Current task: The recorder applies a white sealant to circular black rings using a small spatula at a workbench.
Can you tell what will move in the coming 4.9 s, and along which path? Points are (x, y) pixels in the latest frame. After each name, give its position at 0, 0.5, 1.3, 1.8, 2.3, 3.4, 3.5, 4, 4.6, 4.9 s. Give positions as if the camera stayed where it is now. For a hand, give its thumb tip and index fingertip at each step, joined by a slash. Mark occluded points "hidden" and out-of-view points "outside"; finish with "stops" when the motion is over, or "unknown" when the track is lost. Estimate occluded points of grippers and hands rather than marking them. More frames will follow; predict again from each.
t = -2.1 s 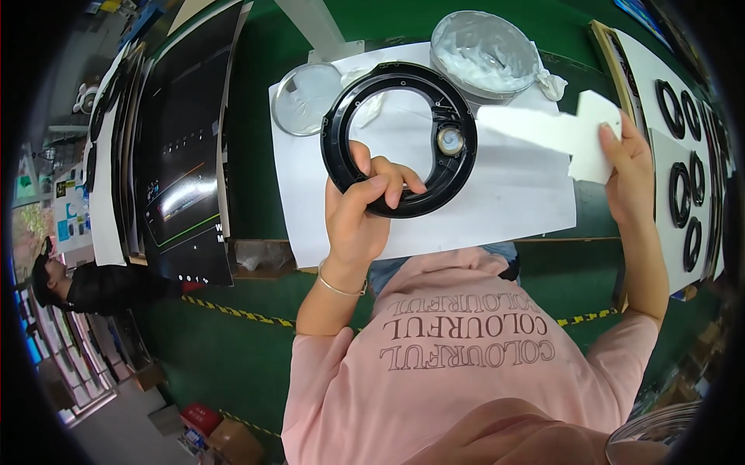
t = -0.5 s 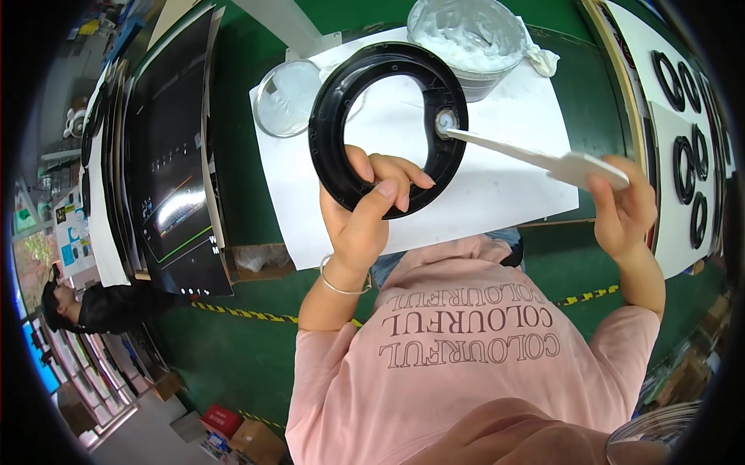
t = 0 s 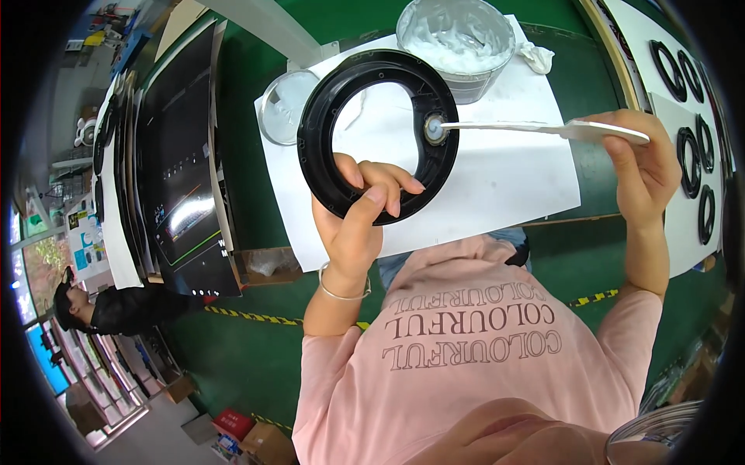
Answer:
black plastic ring: (378, 136) (379, 139) (399, 191) (502, 219) (692, 255) hidden hidden (686, 344) (690, 373) hidden
white spatula: (547, 129) (562, 22) (448, 16) (449, 27) stops
black plastic ring: (667, 70) (667, 70) (667, 70) (667, 70) (667, 70) (668, 70) (680, 68) (713, 239) hidden hidden
left hand: (380, 186)/(357, 180) (376, 186)/(356, 176) (375, 223)/(365, 211) (458, 238)/(456, 223) (673, 244)/(673, 239) (651, 75)/(652, 67) (673, 80)/(669, 68) (689, 249)/(697, 234) (715, 299)/(720, 283) (726, 265)/(729, 251)
right hand: (615, 135)/(615, 109) (623, 27)/outside (501, 24)/outside (539, 288)/(525, 261) (676, 286)/(669, 267) unknown

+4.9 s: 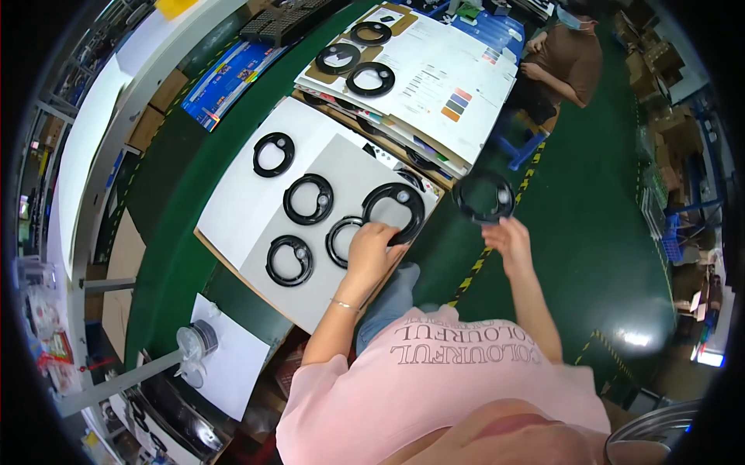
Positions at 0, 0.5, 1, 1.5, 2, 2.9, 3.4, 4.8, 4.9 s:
black plastic ring: (484, 198) (445, 44) (411, 36) (415, 28) stops
black plastic ring: (393, 213) (442, 112) (401, 53) stops
black plastic ring: (274, 155) (274, 155) (274, 155) (274, 155) (274, 155) (274, 155) (274, 155) (494, 71) (492, 70)
black plastic ring: (309, 199) (309, 199) (309, 199) (309, 199) (309, 200) (452, 48) (455, 43) stops
black plastic ring: (290, 259) (290, 259) (290, 259) (290, 259) (290, 259) (290, 259) (288, 261) (479, 101) (479, 97)
black plastic ring: (347, 242) (347, 242) (347, 242) (347, 242) (357, 246) (441, 73) stops
left hand: (404, 247)/(397, 232) (453, 143)/(447, 131) (412, 70)/(407, 61) (340, 264)/(322, 262) (347, 264)/(341, 269) (431, 86)/(419, 89) (293, 278)/(273, 281) (472, 107)/(466, 113) (474, 103)/(469, 109)
right hand: (503, 219)/(495, 218) (458, 51)/(453, 57) (431, 37)/(430, 44) (372, 177)/(366, 176) (322, 192)/(332, 193) (472, 59)/(473, 65) (342, 218)/(332, 211) (510, 78)/(509, 81) (508, 76)/(506, 80)

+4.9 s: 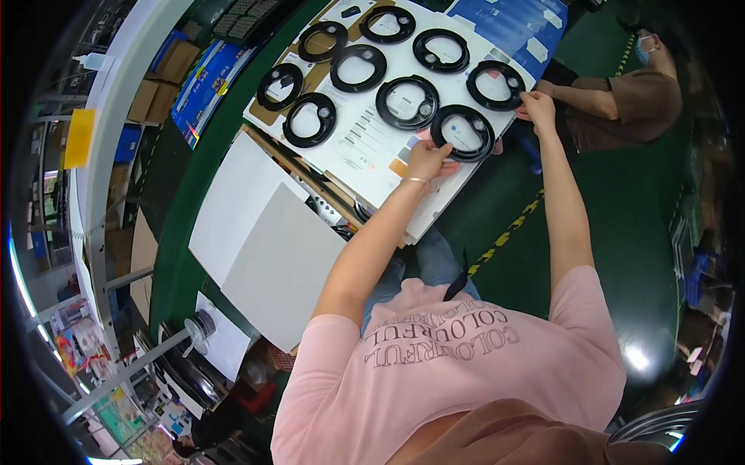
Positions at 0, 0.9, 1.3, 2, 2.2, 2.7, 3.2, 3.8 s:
black plastic ring: (496, 85) (489, 71) (490, 70) hidden hidden hidden hidden hidden
black plastic ring: (462, 133) (462, 111) (464, 109) hidden hidden hidden hidden hidden
left hand: (448, 147)/(442, 151) (453, 136)/(435, 131) (358, 213)/(352, 204) (324, 396)/(324, 394) (316, 412)/(315, 409) (303, 394)/(300, 390) (251, 385)/(250, 383) (232, 354)/(230, 350)
right hand: (519, 96)/(518, 98) (510, 86)/(516, 81) (515, 93)/(522, 84) (311, 376)/(308, 375) (302, 392)/(298, 389) (261, 375)/(257, 373) (289, 346)/(294, 342) (291, 319)/(299, 316)

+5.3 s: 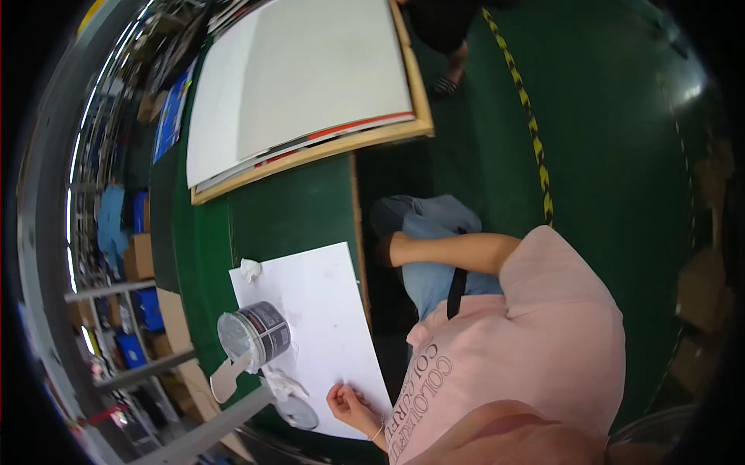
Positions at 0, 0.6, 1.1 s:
right hand: (384, 263)/(387, 260) (372, 310)/(373, 307) (381, 302)/(375, 297)

